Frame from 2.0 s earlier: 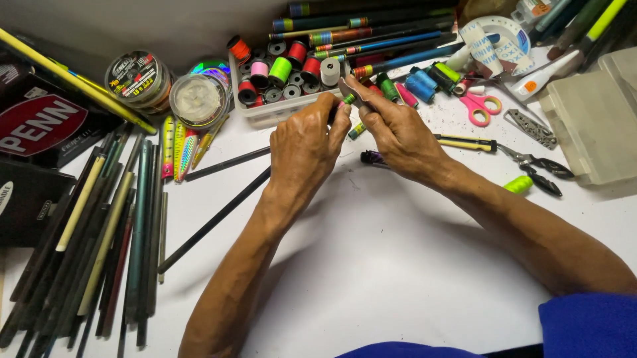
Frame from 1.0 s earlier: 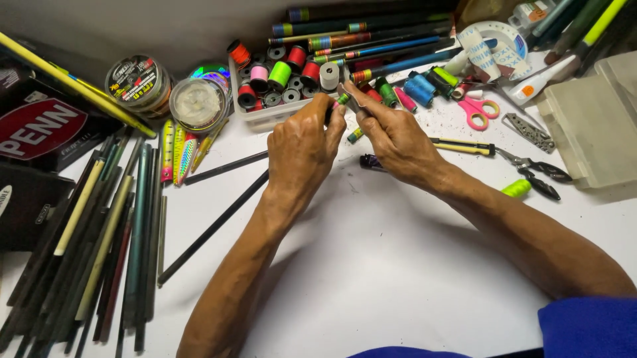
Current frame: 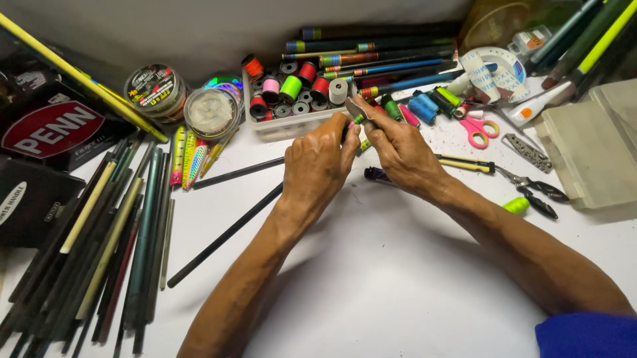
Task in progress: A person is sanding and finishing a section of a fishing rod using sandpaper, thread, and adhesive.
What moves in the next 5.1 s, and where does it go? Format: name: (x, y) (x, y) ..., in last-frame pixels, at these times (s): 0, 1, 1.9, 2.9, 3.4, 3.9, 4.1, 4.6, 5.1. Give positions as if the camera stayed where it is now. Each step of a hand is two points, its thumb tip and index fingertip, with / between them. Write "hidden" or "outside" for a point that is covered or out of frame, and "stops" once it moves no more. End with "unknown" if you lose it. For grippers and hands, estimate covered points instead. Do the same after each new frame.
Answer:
black fishing rod section with green and pink thread wrap: (265, 201) (261, 187) (252, 191) (249, 189) (253, 194) (256, 188) (258, 188) (261, 189) (262, 191)
brown sandpaper piece with white printed backing: (359, 111) (367, 95) (357, 102) (358, 103) (357, 105) (378, 88) (367, 100) (358, 101) (359, 105)
left hand: (355, 128)/(346, 132) (350, 115)/(347, 100) (352, 121)/(341, 120) (353, 123)/(344, 123) (356, 127)/(351, 128) (352, 119)/(340, 118) stops
right hand: (370, 126)/(348, 91) (372, 103)/(351, 81) (365, 114)/(349, 92) (364, 115)/(346, 92) (367, 114)/(348, 91) (388, 99)/(367, 74) (374, 108)/(352, 85) (366, 120)/(347, 91) (368, 124)/(348, 97)

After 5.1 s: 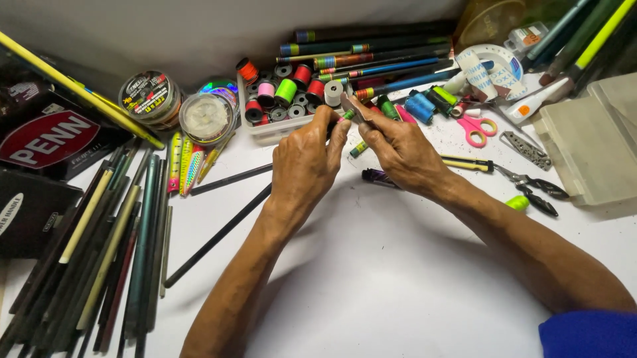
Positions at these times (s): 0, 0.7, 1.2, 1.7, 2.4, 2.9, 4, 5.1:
brown sandpaper piece with white printed backing: (354, 109) (359, 107) (354, 108) (364, 103) (355, 110) (361, 105) (369, 100) (353, 114)
right hand: (364, 128)/(343, 102) (367, 116)/(345, 90) (368, 126)/(346, 100) (379, 120)/(357, 92) (363, 129)/(343, 99) (374, 118)/(353, 88) (379, 120)/(358, 91) (363, 131)/(342, 101)

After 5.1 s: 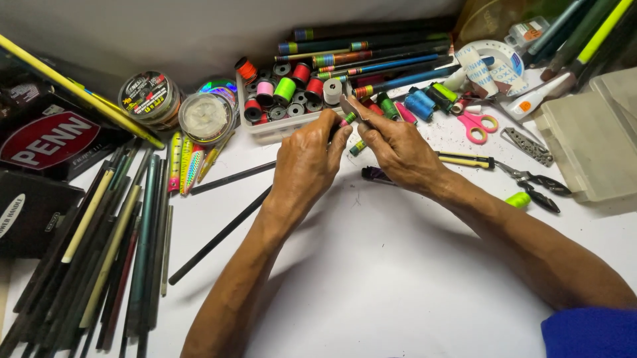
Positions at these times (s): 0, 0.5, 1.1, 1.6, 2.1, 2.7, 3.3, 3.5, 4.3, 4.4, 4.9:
brown sandpaper piece with white printed backing: (352, 110) (352, 110) (355, 107) (353, 108) (351, 111) (352, 112) (370, 91) (364, 101) (353, 109) (350, 111) (364, 102)
right hand: (362, 128)/(341, 98) (368, 129)/(346, 102) (371, 125)/(347, 94) (367, 129)/(346, 101) (367, 132)/(347, 105) (368, 131)/(347, 104) (388, 107)/(366, 76) (379, 113)/(357, 84) (368, 126)/(345, 96) (369, 127)/(346, 97) (383, 119)/(358, 89)

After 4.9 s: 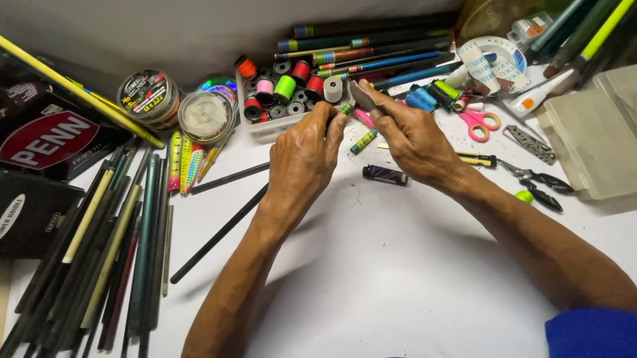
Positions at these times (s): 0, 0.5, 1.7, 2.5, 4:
black fishing rod section with green and pink thread wrap: (261, 194) (261, 200) (263, 201) (260, 201) (275, 197)
brown sandpaper piece with white printed backing: (364, 99) (352, 105) (354, 109) (353, 110) (412, 163)
left hand: (342, 116)/(337, 122) (348, 120)/(343, 130) (347, 122)/(342, 135) (337, 116)/(336, 131) (368, 136)/(360, 124)
right hand: (384, 116)/(359, 87) (370, 128)/(348, 100) (364, 123)/(340, 93) (370, 130)/(349, 105) (383, 90)/(369, 107)

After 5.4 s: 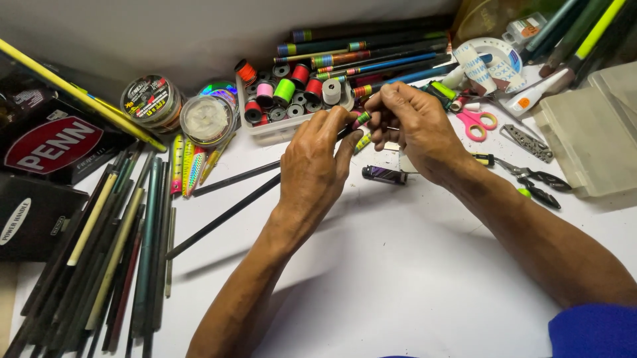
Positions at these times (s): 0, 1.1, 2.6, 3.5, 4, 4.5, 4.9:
black fishing rod section with green and pink thread wrap: (268, 186) (273, 196) (324, 168) (325, 168) (296, 216) stops
left hand: (359, 133)/(354, 123) (353, 123)/(355, 124) (349, 117)/(362, 121) (352, 119)/(359, 107) (351, 118)/(366, 103) (350, 119)/(369, 109) (354, 124)/(374, 118)
right hand: (382, 89)/(367, 106) (374, 97)/(364, 105) (375, 121)/(358, 98) (380, 106)/(373, 87) (369, 115)/(367, 106) (380, 110)/(370, 99) (380, 116)/(378, 113)

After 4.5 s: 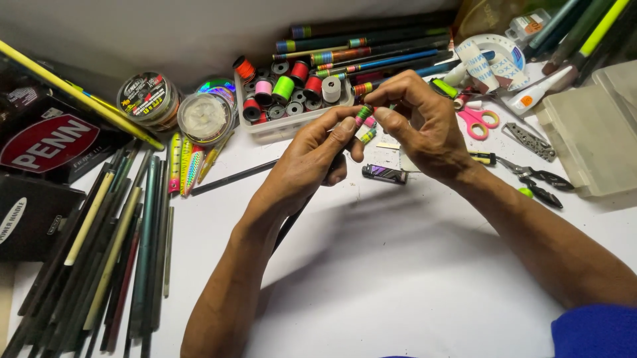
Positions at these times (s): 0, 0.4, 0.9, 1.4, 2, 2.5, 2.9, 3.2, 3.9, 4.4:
black fishing rod section with green and pink thread wrap: (292, 221) (291, 219) (299, 228) (318, 240) (314, 238) (305, 228) (308, 231) (318, 241) (315, 240) (312, 238)
left hand: (350, 118)/(370, 107) (355, 123)/(375, 117) (357, 121)/(373, 101) (352, 116)/(369, 112) (349, 109)/(365, 115) (358, 117)/(371, 130) (362, 121)/(373, 134) (357, 116)/(367, 129) (358, 116)/(367, 129) (366, 124)/(371, 141)
right hand: (381, 109)/(371, 97) (381, 115)/(378, 111) (377, 108)/(379, 102) (367, 117)/(368, 114) (368, 118)/(362, 102) (370, 128)/(365, 120) (374, 128)/(372, 125) (365, 120)/(368, 115) (375, 116)/(372, 116) (379, 122)/(376, 128)

